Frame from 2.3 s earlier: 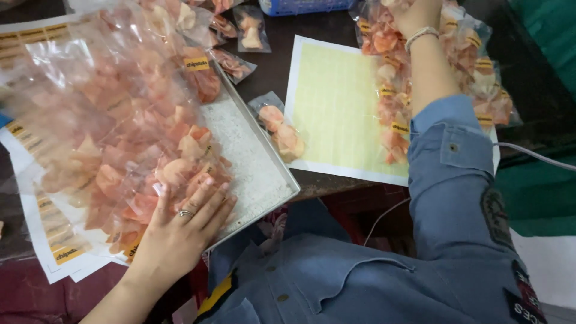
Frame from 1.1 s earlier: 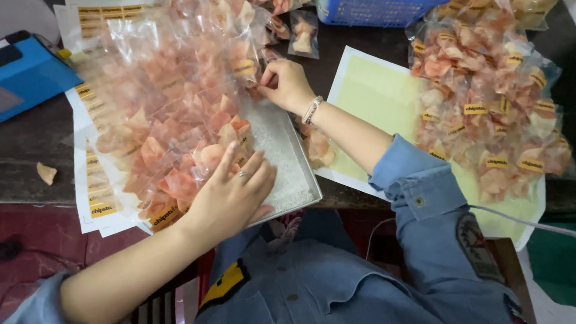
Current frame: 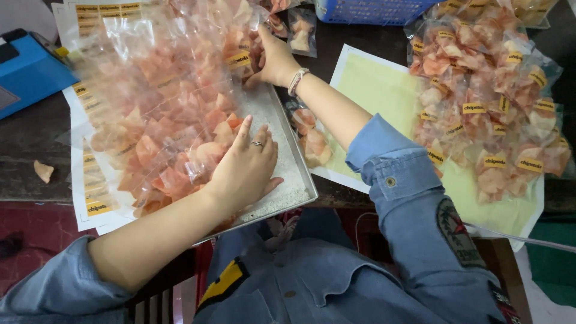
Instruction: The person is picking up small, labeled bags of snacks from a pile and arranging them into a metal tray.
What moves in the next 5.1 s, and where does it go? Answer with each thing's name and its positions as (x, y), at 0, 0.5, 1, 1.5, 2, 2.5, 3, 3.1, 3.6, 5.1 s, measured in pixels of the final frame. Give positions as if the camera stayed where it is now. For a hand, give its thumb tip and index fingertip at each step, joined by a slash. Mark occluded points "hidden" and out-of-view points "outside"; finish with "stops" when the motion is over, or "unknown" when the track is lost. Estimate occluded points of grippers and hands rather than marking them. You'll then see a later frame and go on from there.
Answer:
clear snack bag with yellow label: hidden hidden hidden hidden (402, 44) (316, 35) (234, 57) (235, 55) (235, 66) (239, 66)
clear snack bag with yellow label: hidden hidden hidden hidden (373, 68) (373, 68) (373, 68) (373, 68) (373, 68) (388, 67)
left hand: (282, 181)/(273, 141) (280, 180)/(266, 123) (255, 177)/(250, 128) (248, 176)/(243, 129) (246, 176)/(240, 130) (246, 177)/(241, 132) (246, 177)/(241, 132) (246, 176)/(242, 133) stops
right hand: (242, 89)/(254, 39) (243, 87)/(259, 35) (372, 50)/(376, 28) (430, 59)/(441, 58) (389, 56)/(412, 60) (307, 64)/(323, 34) (239, 76)/(252, 62) (245, 76)/(254, 65) (243, 89)/(250, 68) (386, 63)/(421, 57)

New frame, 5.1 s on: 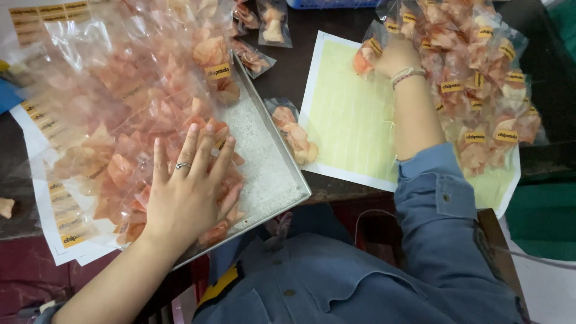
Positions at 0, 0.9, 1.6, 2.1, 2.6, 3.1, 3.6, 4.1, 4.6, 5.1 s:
clear snack bag with yellow label: (368, 54) (211, 74) (218, 73) (218, 72) (214, 73) (219, 76) (219, 76) (219, 76) (219, 76) hidden
clear snack bag with yellow label: hidden hidden hidden hidden hidden hidden hidden (341, 65) (313, 42) (224, 84)
right hand: (364, 50)/(398, 40) (226, 94)/(235, 87) (222, 97)/(233, 61) (218, 98)/(236, 29) (218, 94)/(216, 25) (324, 36)/(325, 13) (429, 30)/(429, 28) (337, 63)/(347, 59) (309, 57)/(315, 49) (229, 101)/(234, 86)

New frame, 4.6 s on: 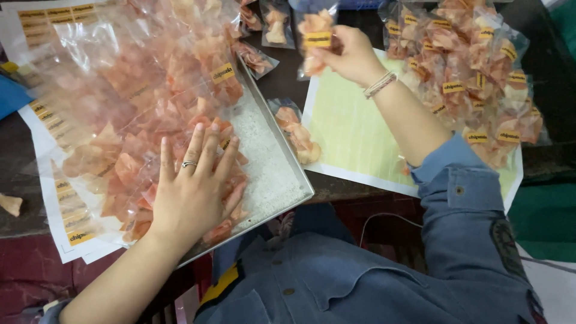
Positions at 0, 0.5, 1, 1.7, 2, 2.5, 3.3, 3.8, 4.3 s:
clear snack bag with yellow label: (316, 40) (228, 81) (233, 86) (234, 88) (234, 88) (234, 88) (234, 88) hidden hidden
clear snack bag with yellow label: hidden hidden hidden hidden (392, 25) (345, 28) (305, 40) (241, 91) (235, 100)
right hand: (311, 55)/(318, 47) (233, 99)/(238, 84) (227, 113)/(242, 71) (371, 43)/(392, 24) (389, 53)/(407, 22) (334, 52)/(342, 41) (297, 47)/(300, 36) (238, 104)/(254, 88) (244, 128)/(244, 89)

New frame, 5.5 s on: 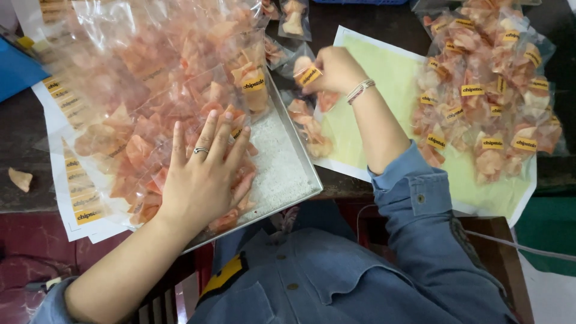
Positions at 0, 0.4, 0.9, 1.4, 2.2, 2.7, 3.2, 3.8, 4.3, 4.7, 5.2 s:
clear snack bag with yellow label: (311, 77) (283, 82) (255, 100) (251, 95) (255, 101) stops
clear snack bag with yellow label: (432, 148) (432, 148) (432, 148) (432, 148) (432, 148) (432, 148) (432, 148) (432, 148) (432, 148) (412, 148) (287, 116)
clear snack bag with yellow label: hidden hidden hidden hidden hidden hidden (411, 34) (343, 55) (337, 60) stops
right hand: (304, 91)/(321, 78) (276, 91)/(276, 64) (253, 114)/(272, 67) (248, 128)/(248, 91) (275, 96)/(306, 33) (470, 17)/(528, 1) (400, 54)/(425, 26) (336, 58)/(352, 18) (422, 134)/(474, 137) (386, 154)/(418, 151) (277, 123)/(283, 94)

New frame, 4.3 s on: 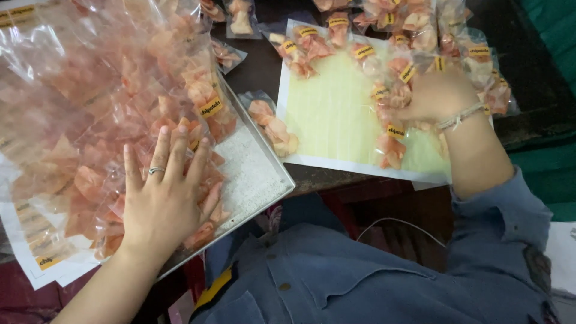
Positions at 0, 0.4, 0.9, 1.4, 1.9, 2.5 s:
clear snack bag with yellow label: (392, 142) (359, 133) (224, 123) (198, 115) (198, 111) (203, 104)
left hand: (220, 184)/(205, 137) (221, 182)/(204, 137) (217, 182)/(202, 140) (215, 183)/(201, 140) (215, 183)/(198, 140) (219, 182)/(207, 151)
right hand: (383, 114)/(429, 109) (352, 139)/(382, 131) (234, 126)/(235, 97) (215, 121)/(220, 78) (221, 169)/(210, 134) (224, 164)/(216, 137)

